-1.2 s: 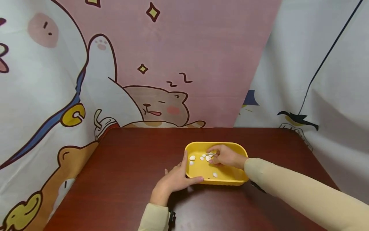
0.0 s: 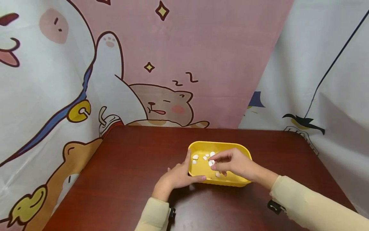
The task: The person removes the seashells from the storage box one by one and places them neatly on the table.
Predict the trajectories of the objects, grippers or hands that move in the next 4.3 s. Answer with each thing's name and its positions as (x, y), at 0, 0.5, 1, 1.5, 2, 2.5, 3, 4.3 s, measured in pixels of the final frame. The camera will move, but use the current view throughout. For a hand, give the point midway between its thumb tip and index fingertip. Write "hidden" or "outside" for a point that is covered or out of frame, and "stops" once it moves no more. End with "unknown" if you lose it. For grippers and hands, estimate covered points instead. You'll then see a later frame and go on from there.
large white seashell: (212, 163) (208, 187) (195, 206) (189, 206) stops
right hand: (215, 166) (210, 190) (197, 211) (191, 210) (198, 164) (211, 152) (214, 154) (210, 152)

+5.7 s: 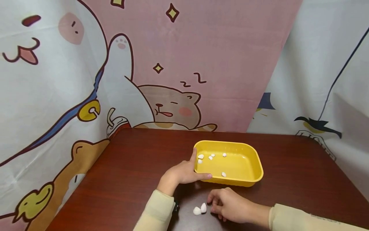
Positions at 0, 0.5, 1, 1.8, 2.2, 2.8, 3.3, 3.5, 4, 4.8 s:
large white seashell: (201, 157) (201, 157) (201, 157) (201, 157) (201, 157) (201, 157) (200, 156) (201, 157) (201, 156) (206, 150)
right hand: (213, 210) (204, 208) (209, 215) (196, 206) (206, 160) (204, 151) (203, 155) (204, 157) (205, 159) (211, 153)

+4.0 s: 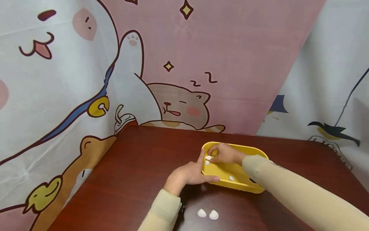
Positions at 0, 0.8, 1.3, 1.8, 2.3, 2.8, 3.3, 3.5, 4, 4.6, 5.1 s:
large white seashell: (209, 158) (214, 152) (214, 160) (231, 168) (231, 204) (226, 211) (204, 186) (204, 186) (206, 188) (231, 210) (231, 209)
right hand: (213, 160) (219, 154) (221, 163) (236, 174) (237, 209) (234, 219) (227, 210) (215, 202) (211, 201) (234, 214) (232, 215)

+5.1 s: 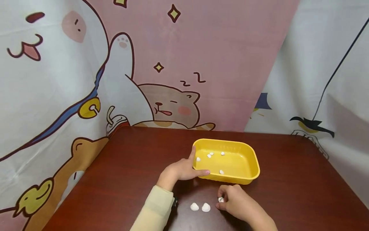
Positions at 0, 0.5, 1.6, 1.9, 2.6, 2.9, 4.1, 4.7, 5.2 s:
large white seashell: (221, 200) (218, 208) stops
right hand: (222, 206) (221, 212) (218, 153) (214, 149) (214, 158) (216, 160) (217, 154) (229, 159) (224, 159)

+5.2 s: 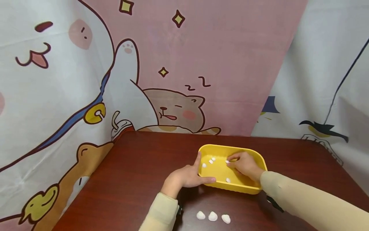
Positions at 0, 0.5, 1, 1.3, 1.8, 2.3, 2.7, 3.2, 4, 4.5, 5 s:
small white seashell: (228, 162) (227, 134) (236, 176) (235, 184) (236, 186) (231, 192) (232, 201) (233, 204) (236, 221) stops
right hand: (231, 164) (229, 138) (241, 177) (239, 184) (239, 189) (233, 195) (236, 204) (240, 210) (240, 224) stops

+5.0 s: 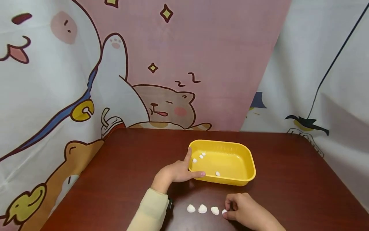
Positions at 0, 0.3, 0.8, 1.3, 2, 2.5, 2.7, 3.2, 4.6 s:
small white seashell: (204, 153) (204, 153) (204, 153) (204, 153) (204, 153) (205, 158) (204, 163) (204, 163) (218, 154)
right hand: (229, 215) (229, 214) (231, 190) (217, 151) (209, 155) (211, 161) (214, 163) (208, 164) (221, 156)

